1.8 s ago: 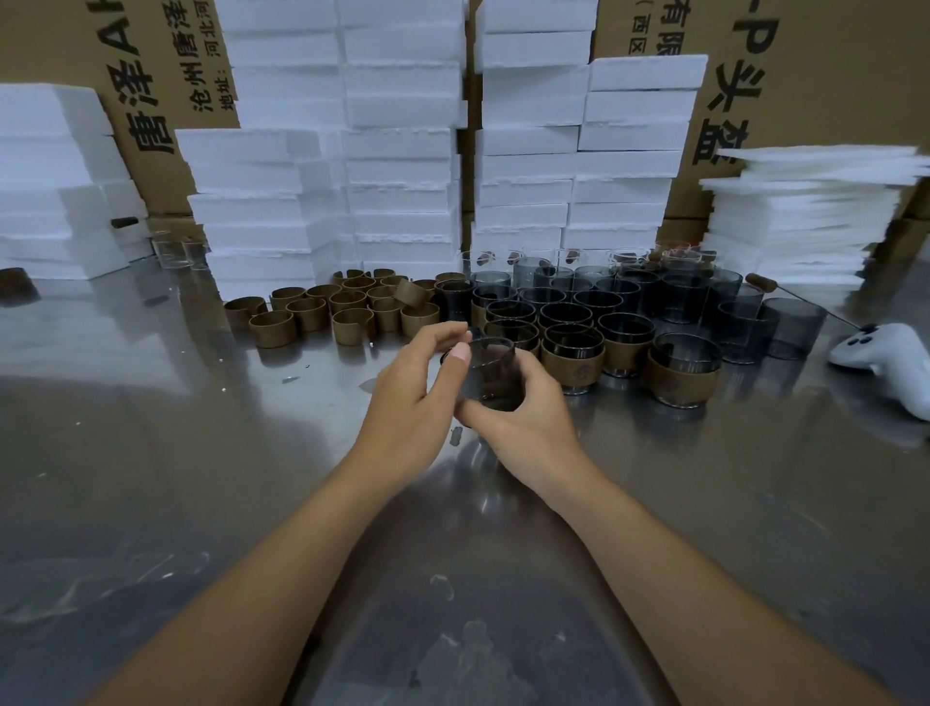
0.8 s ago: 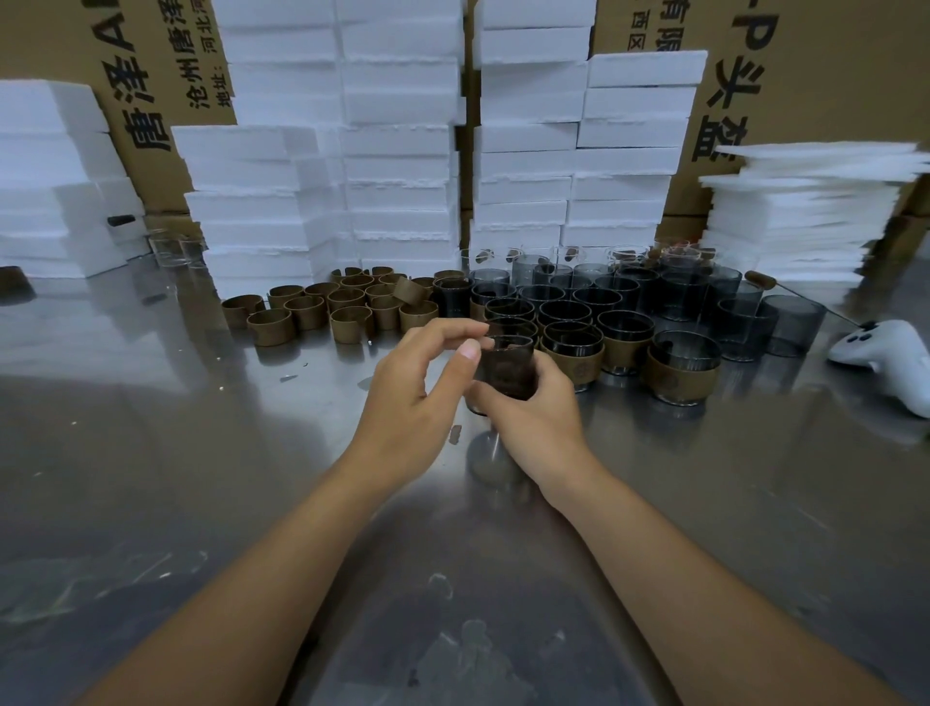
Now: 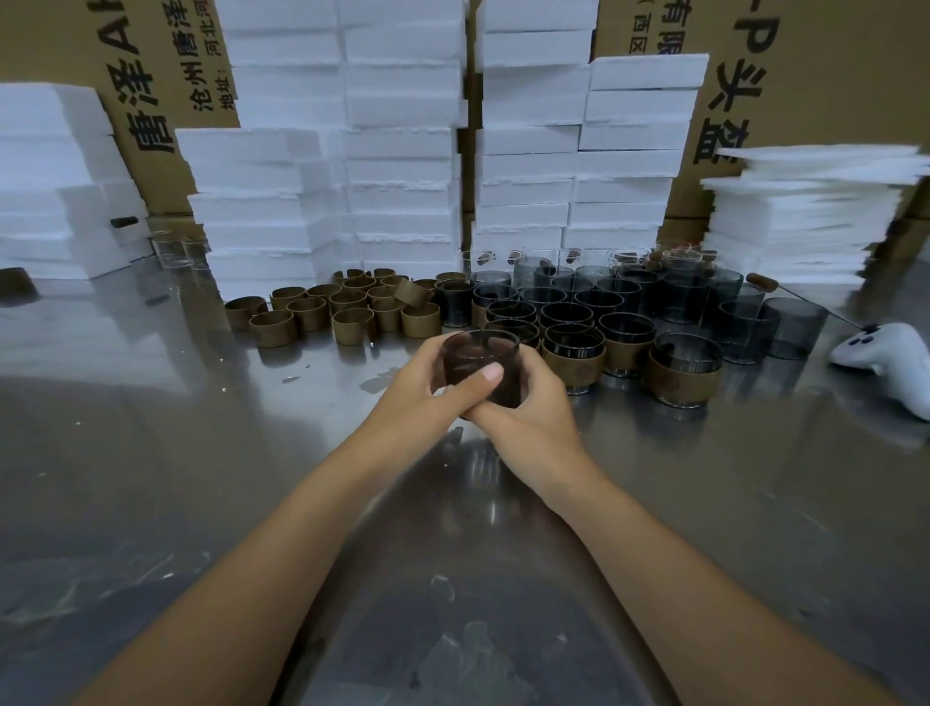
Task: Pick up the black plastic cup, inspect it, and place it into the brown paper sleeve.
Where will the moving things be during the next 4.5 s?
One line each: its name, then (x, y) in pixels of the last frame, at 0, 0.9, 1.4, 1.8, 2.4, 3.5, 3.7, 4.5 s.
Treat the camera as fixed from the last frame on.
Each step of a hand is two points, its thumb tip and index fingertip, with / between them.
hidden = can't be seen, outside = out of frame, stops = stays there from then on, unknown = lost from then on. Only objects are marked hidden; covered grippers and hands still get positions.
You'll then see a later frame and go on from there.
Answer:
left hand: (495, 371)/(486, 338) (503, 388)/(488, 334) (496, 385)/(483, 333) (498, 396)/(485, 337) (497, 374)/(481, 319) (499, 382)/(483, 323) (497, 379)/(481, 323) (471, 347)/(485, 349)
right hand: (450, 392)/(466, 348) (508, 355)/(476, 357) (512, 351)/(458, 378) (506, 357)/(489, 369) (513, 338)/(452, 349) (508, 343)/(464, 352) (505, 341)/(458, 362) (470, 338)/(451, 350)

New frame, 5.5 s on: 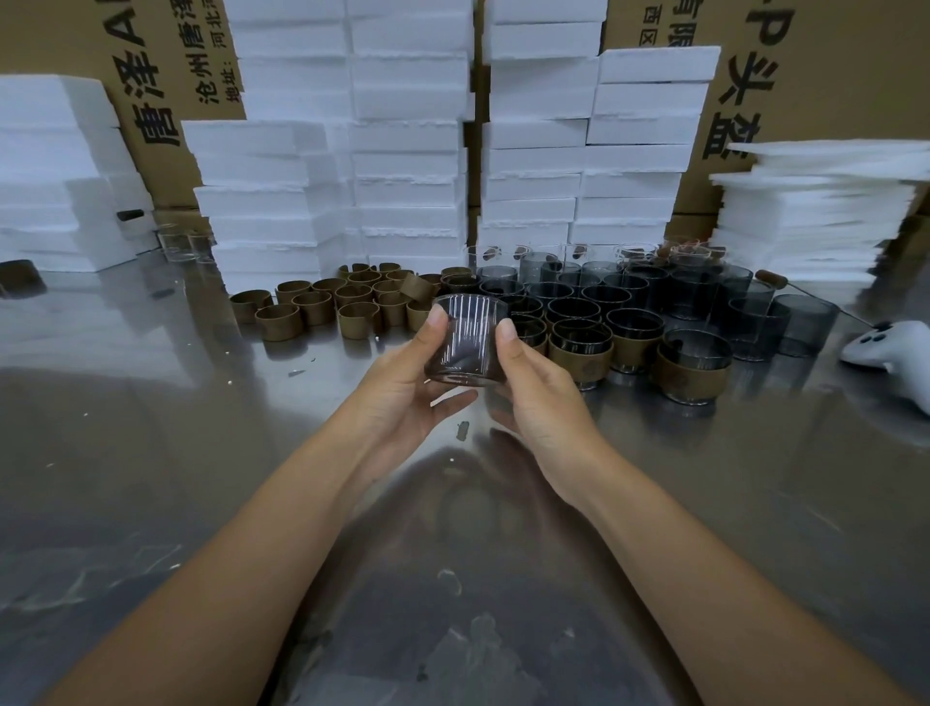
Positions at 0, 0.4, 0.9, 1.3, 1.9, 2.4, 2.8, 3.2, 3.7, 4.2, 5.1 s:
smoky black translucent cup: (468, 339) (485, 345) (480, 335) (484, 333) (491, 345) (489, 338) (492, 350) (485, 343) (489, 346) (483, 334) (509, 336)
left hand: (447, 309)/(489, 325) (478, 338)/(484, 328) (457, 319)/(494, 330) (459, 317)/(490, 327) (474, 338)/(493, 331) (464, 327)/(502, 336) (479, 340)/(489, 336) (468, 330)/(501, 346) (465, 308)/(495, 306) (477, 340)/(488, 360) (398, 347)/(388, 314)
right hand: (492, 321)/(448, 334) (490, 332)/(485, 325) (503, 321)/(470, 336) (508, 316)/(470, 335) (487, 333)/(469, 336) (516, 313)/(467, 350) (499, 325)/(489, 330) (507, 321)/(475, 329) (517, 314)/(485, 329) (492, 323)/(481, 348) (513, 332)/(500, 355)

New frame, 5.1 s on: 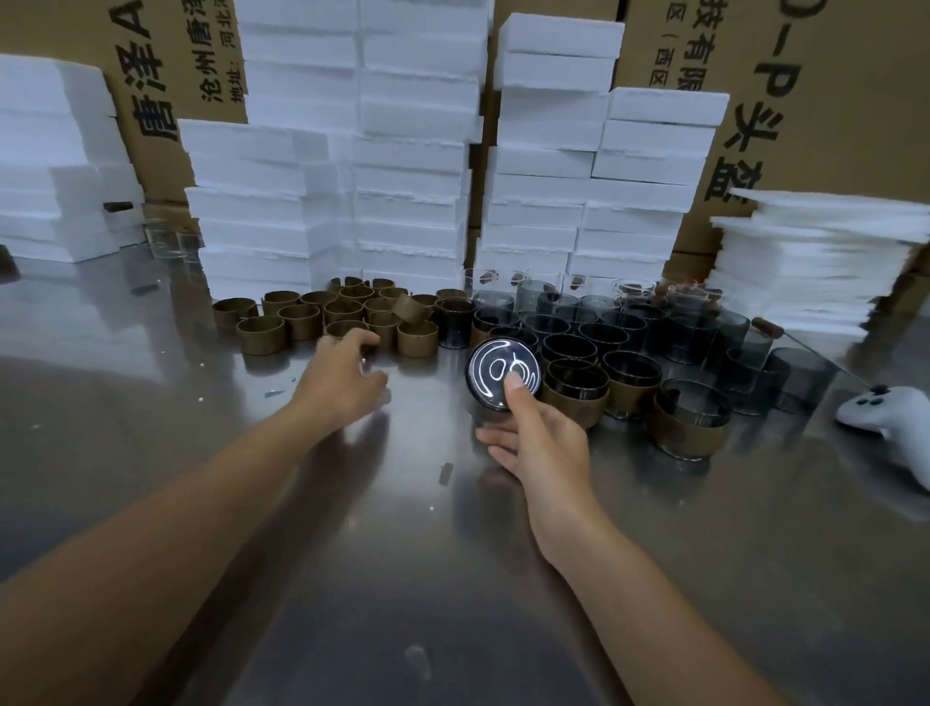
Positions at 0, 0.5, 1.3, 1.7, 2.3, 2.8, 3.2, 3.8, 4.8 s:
smoky black translucent cup: (503, 376) (493, 382) (492, 393) (496, 406) (501, 421) (498, 421) (501, 405) (501, 403) (496, 387)
brown paper sleeve: (346, 339) (351, 345) (478, 347) (491, 362) (502, 375) (507, 377) (509, 370) (509, 373) (500, 369)
left hand: (386, 372)/(377, 337) (350, 342)/(353, 345) (457, 351)/(453, 324) (486, 373)/(481, 325) (509, 394)/(499, 334) (497, 368)/(498, 331) (494, 375)/(507, 364) (489, 376)/(512, 363) (473, 365)/(493, 366)
right hand: (507, 373)/(492, 393) (501, 377)/(487, 397) (496, 374)/(475, 390) (503, 373)/(511, 353) (544, 346)/(482, 364) (516, 373)/(501, 375) (513, 368)/(500, 372) (521, 369)/(499, 368) (540, 356)/(492, 371)

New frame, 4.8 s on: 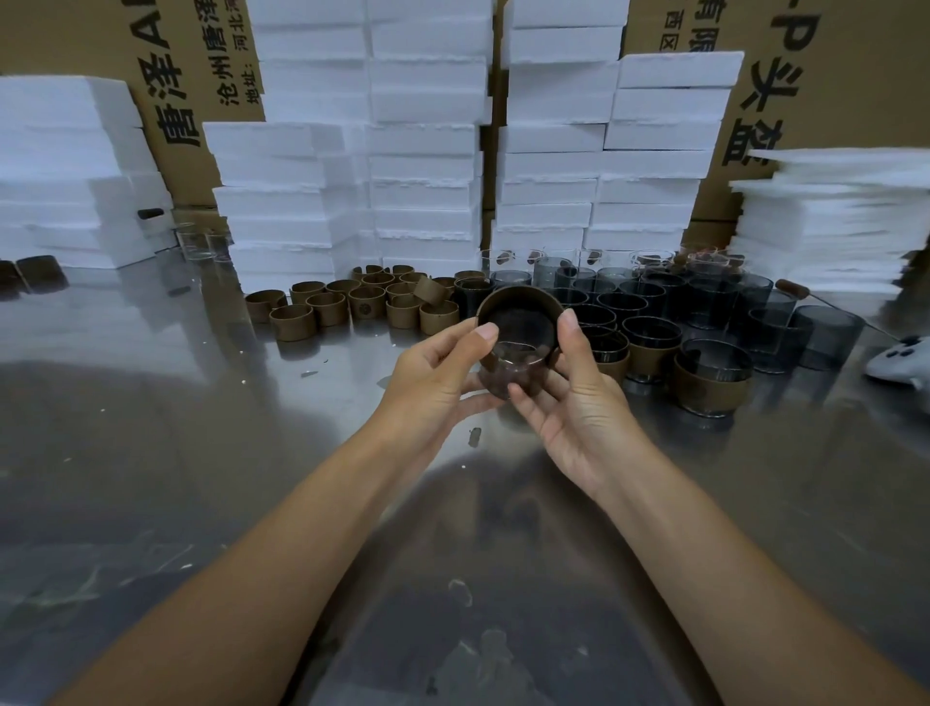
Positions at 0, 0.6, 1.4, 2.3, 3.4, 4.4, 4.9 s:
smoky black translucent cup: (517, 349) (518, 356) (495, 360) (507, 351) (535, 377) (566, 343) (566, 343)
brown paper sleeve: (520, 328) (519, 344) (505, 354) (508, 353) (532, 389) (575, 356) (575, 356)
left hand: (495, 330)/(513, 330) (498, 350)/(512, 351) (476, 351)/(494, 340) (480, 349)/(486, 336) (471, 356)/(481, 350) (473, 365)/(485, 354) (479, 366)/(490, 359)
right hand: (558, 314)/(513, 335) (556, 323)/(519, 346) (529, 354)/(490, 377) (498, 359)/(524, 306) (527, 389)/(572, 327) (637, 286)/(655, 262) (756, 357)/(770, 329)

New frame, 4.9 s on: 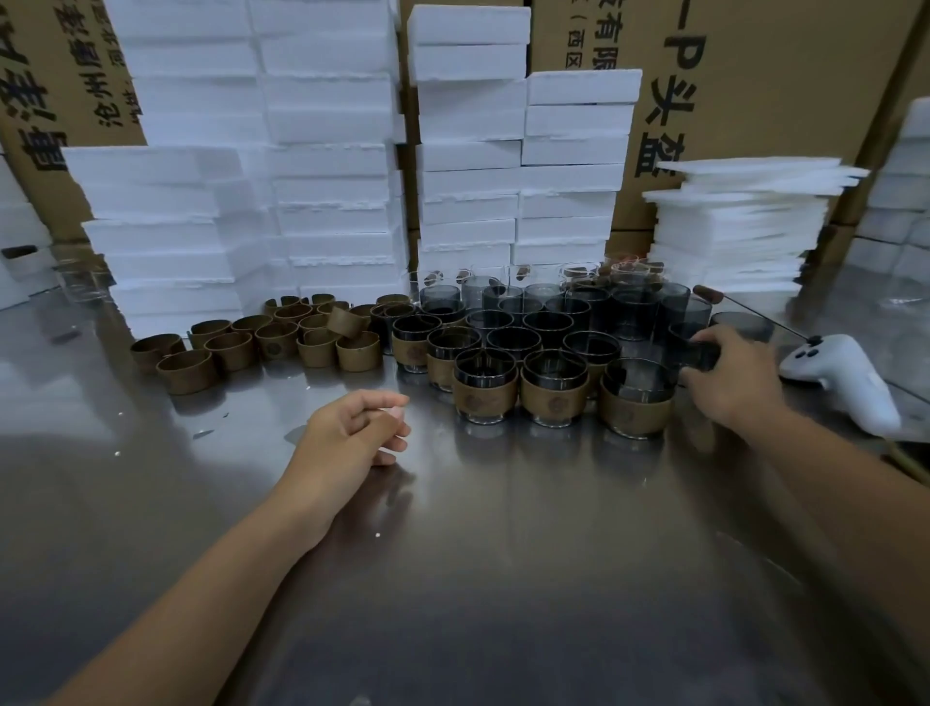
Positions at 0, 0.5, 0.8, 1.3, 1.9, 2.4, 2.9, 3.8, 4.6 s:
smoky black translucent cup: (692, 354) (700, 311) (459, 381) (425, 446) (445, 440) (436, 443) (431, 459) stops
left hand: (396, 409)/(408, 399) (390, 417)/(404, 404) (374, 381)/(402, 381) (392, 388)/(423, 390) (424, 411)/(444, 370) (411, 403)/(430, 370) (434, 419)/(473, 390) (381, 387)/(428, 389) (440, 427)/(474, 396)
right hand: (680, 369)/(691, 339) (665, 312)/(699, 294) (434, 381)/(486, 293) (385, 448)/(415, 402) (411, 422)/(448, 396) (396, 429)/(430, 391) (388, 465)/(403, 413) (392, 433)/(429, 399) (397, 455)/(417, 406)

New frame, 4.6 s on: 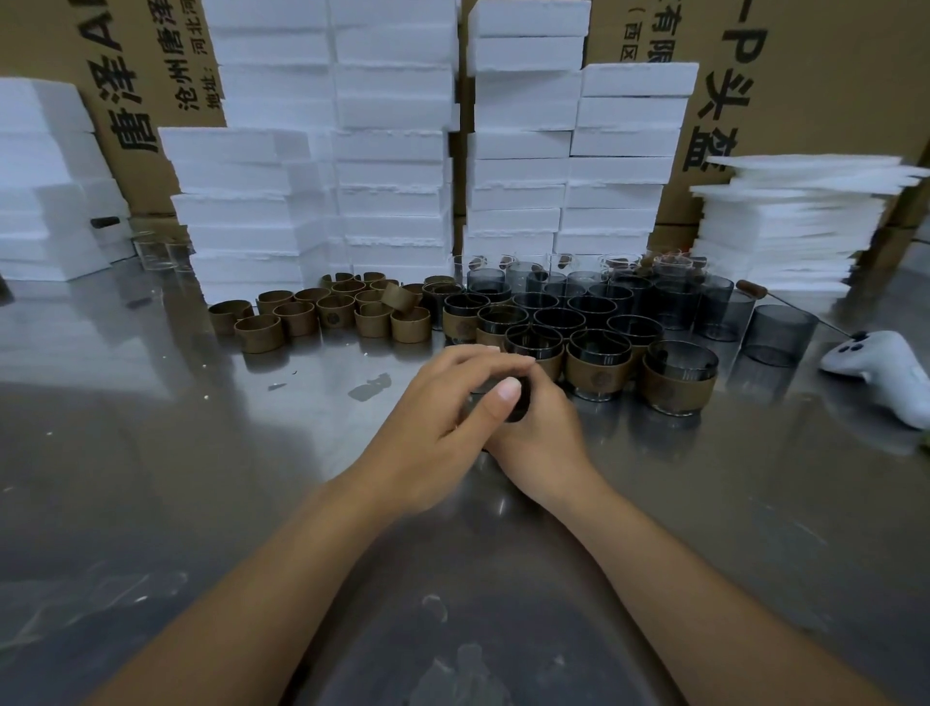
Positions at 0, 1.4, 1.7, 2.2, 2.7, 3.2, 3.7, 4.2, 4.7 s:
smoky black translucent cup: (501, 400) (491, 398) (495, 401) (490, 394) (451, 364) (489, 383) (483, 380) (487, 380) (486, 373)
left hand: (507, 377)/(532, 358) (493, 377)/(504, 343) (510, 390)/(532, 360) (525, 397)/(496, 356) (477, 365)/(447, 318) (513, 401)/(486, 336) (510, 398)/(480, 329) (515, 407)/(485, 330) (501, 393)/(486, 326)
right hand: (457, 409)/(475, 368) (453, 413)/(473, 362) (450, 406)/(477, 366) (448, 405)/(477, 361) (495, 385)/(492, 355) (513, 357)/(478, 360) (516, 353)/(467, 382) (512, 357)/(487, 358) (514, 342)/(464, 354)

